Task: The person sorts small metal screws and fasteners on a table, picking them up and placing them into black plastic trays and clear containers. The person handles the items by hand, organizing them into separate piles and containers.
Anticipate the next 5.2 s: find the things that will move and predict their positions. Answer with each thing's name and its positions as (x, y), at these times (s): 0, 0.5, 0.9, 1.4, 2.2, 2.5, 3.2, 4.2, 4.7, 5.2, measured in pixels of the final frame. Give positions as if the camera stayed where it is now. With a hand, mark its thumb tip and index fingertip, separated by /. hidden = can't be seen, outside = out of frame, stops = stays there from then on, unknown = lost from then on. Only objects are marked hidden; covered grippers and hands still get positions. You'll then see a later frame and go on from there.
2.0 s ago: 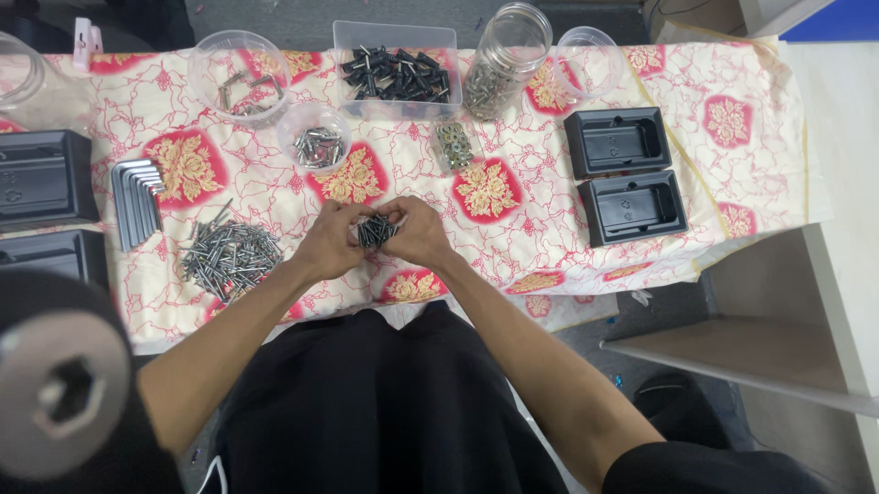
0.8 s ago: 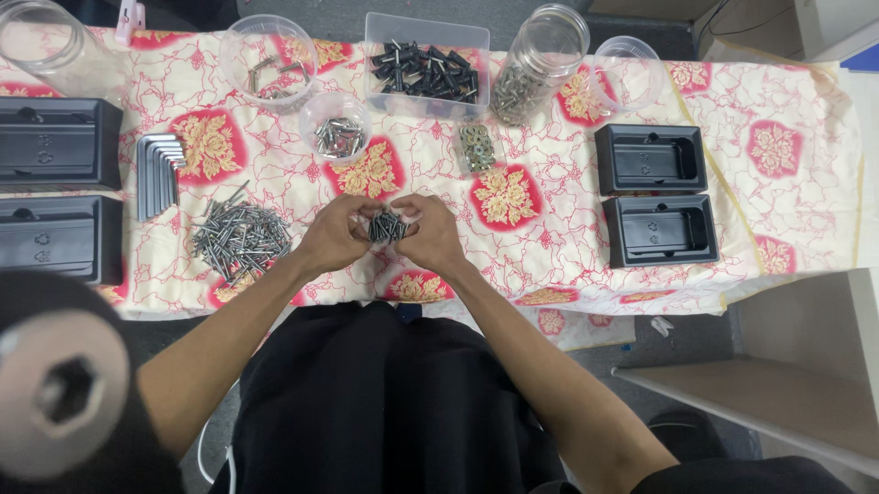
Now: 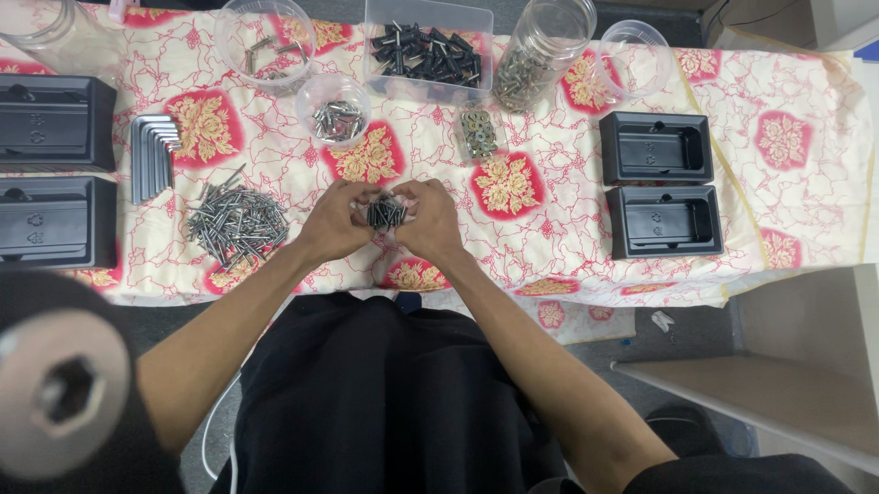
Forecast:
black plastic tray: (47, 122) (47, 122) (47, 122) (47, 122) (47, 122) (47, 122) (47, 122) (47, 122) (40, 125) (23, 128)
small bunch of metal screws: (386, 214) (383, 212) (386, 213) (386, 215) (369, 204) (374, 207) (386, 212) stops
left hand: (365, 227)/(375, 192) (366, 233)/(372, 200) (368, 221)/(373, 196) (370, 225)/(367, 197) (344, 203)/(344, 183) (297, 178)/(298, 166) (129, 140)/(141, 147) (56, 143)/(108, 157) (74, 135)/(134, 150) (71, 144)/(115, 167)
right hand: (391, 235)/(397, 196) (385, 231)/(389, 193) (382, 226)/(382, 193) (384, 233)/(382, 192) (356, 213)/(353, 182) (309, 188)/(311, 165) (171, 170)/(170, 155) (193, 177)/(196, 164) (214, 169)/(217, 156) (232, 163)/(235, 152)

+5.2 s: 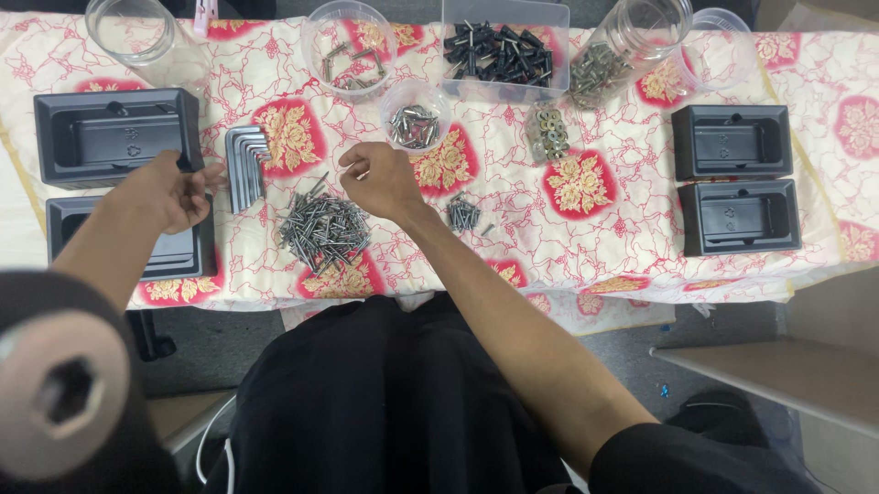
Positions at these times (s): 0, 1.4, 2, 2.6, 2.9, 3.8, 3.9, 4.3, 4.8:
black plastic tray: (118, 136) (399, 123) (549, 157) (546, 172) (548, 172) (533, 189) (541, 189) (548, 191) (548, 191)
small bunch of metal screws: (463, 213) (463, 213) (463, 213) (478, 222) (484, 231) (458, 232) (458, 229) (450, 228) (451, 228)
left hand: (177, 154)/(216, 176) (416, 168)/(408, 190) (515, 188)/(504, 166) (524, 251)/(503, 211) (525, 249)/(504, 232) (483, 246)/(477, 212) (482, 247)/(475, 206) (460, 247)/(460, 214) (447, 221)/(447, 195)
right hand: (345, 177)/(344, 165) (461, 152)/(473, 135) (562, 202)/(588, 179) (575, 206)/(589, 187) (578, 194)/(589, 190) (557, 202)/(584, 185) (563, 198)/(582, 175) (473, 232)/(462, 217) (470, 231)/(458, 211)

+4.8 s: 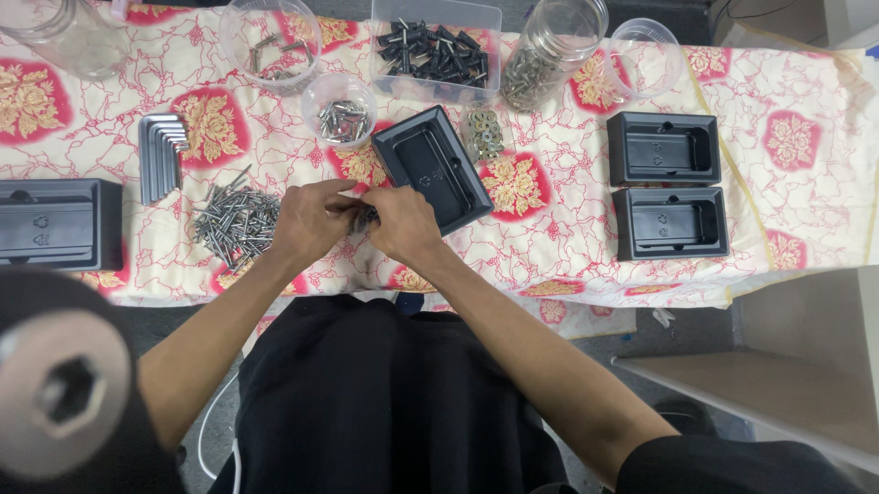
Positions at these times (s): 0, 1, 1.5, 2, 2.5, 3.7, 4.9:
small bunch of metal screws: (364, 217) (380, 219) (380, 219) (380, 219) (361, 222) (381, 229) (381, 229)
left hand: (355, 209)/(355, 183) (411, 147)/(413, 146) (357, 186)/(364, 179) (372, 231)/(357, 189) (366, 236)/(368, 207) (370, 197)/(365, 191) (390, 136)/(419, 149)
right hand: (376, 219)/(364, 199) (435, 166)/(424, 156) (447, 171)/(440, 171) (427, 195)/(419, 184) (381, 240)/(374, 227) (380, 196)/(378, 177) (477, 175)/(457, 161)

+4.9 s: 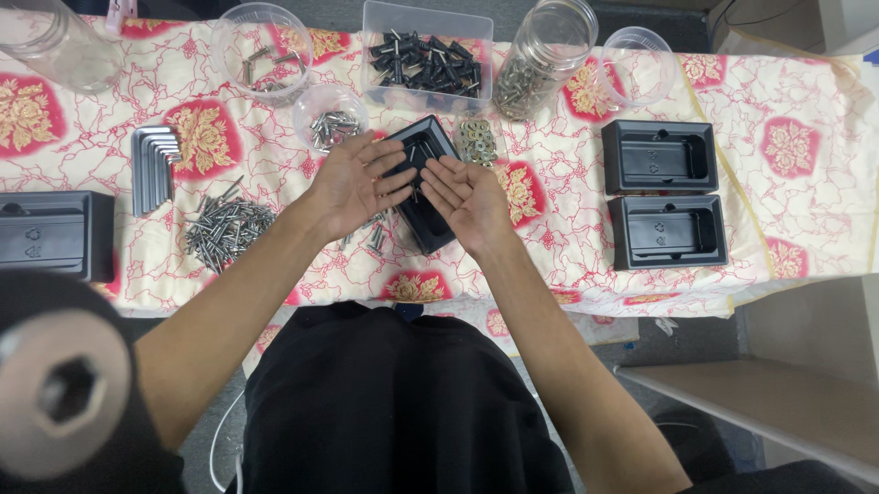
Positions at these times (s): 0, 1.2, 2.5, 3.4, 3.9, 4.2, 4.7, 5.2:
small bunch of metal screws: (371, 229) (352, 212) (331, 218) (332, 221) (331, 221) (327, 221) (352, 239) (352, 239)
left hand: (369, 135)/(400, 148) (370, 226)/(363, 194) (320, 234)/(335, 190) (342, 232)/(341, 209) (333, 217)/(339, 211) (330, 215)/(335, 200) (327, 200)/(331, 189) (373, 175)/(383, 164)
right hand: (458, 173)/(440, 160) (366, 229)/(374, 203) (372, 250)/(361, 215) (359, 227)/(350, 200) (359, 226)/(350, 203) (357, 232)/(348, 216) (356, 230)/(358, 222) (422, 177)/(410, 175)

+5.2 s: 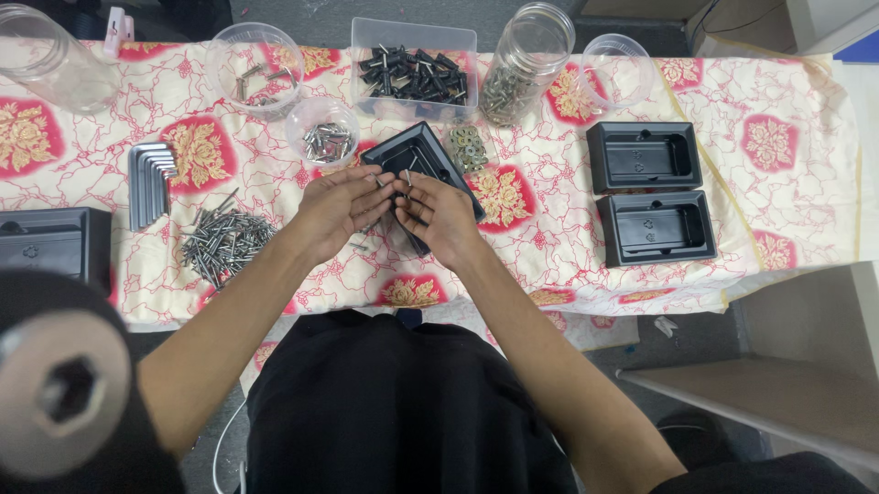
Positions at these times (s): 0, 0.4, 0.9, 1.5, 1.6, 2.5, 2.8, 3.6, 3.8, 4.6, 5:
small bunch of metal screws: (371, 231) (371, 231) (340, 224) (344, 229) (345, 226) (365, 226) (365, 226) (365, 226) (340, 225) stops
left hand: (370, 180)/(380, 170) (374, 165)/(396, 154) (344, 239)/(331, 194) (346, 241)/(356, 205) (344, 236)/(356, 206) (364, 191)/(367, 184) (383, 173)/(385, 163) (334, 198)/(339, 179) (340, 235)/(335, 195) (345, 227)/(352, 214) (337, 227)/(335, 216)
right hand: (417, 180)/(405, 179) (451, 182)/(428, 170) (369, 231)/(360, 207) (368, 239)/(358, 223) (370, 237)/(360, 230) (399, 195)/(390, 190) (446, 179)/(421, 176) (385, 208)/(384, 189) (359, 236)/(354, 214) (360, 231)/(350, 221) (361, 226)/(352, 214)

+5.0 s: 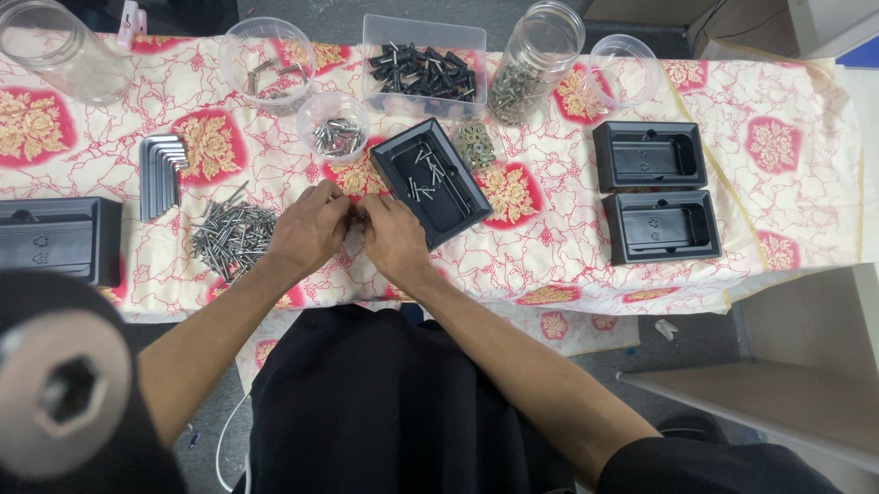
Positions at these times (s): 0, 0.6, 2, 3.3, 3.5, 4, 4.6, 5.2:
small bunch of metal screws: (356, 217) (360, 225) (360, 225) (341, 222) (342, 224) (369, 231) (369, 231) hidden
left hand: (347, 222)/(345, 211) (370, 189)/(378, 192) (345, 191)/(345, 184) (341, 233)/(344, 208) (342, 229)/(346, 211) (361, 221)/(355, 206) (367, 167)/(379, 168) (416, 167)/(436, 172)
right hand: (371, 222)/(363, 209) (408, 197)/(397, 183) (467, 159)/(452, 155) (366, 232)/(355, 218) (364, 231)/(355, 221) (375, 211)/(363, 202) (443, 178)/(422, 174) (491, 172)/(456, 174)

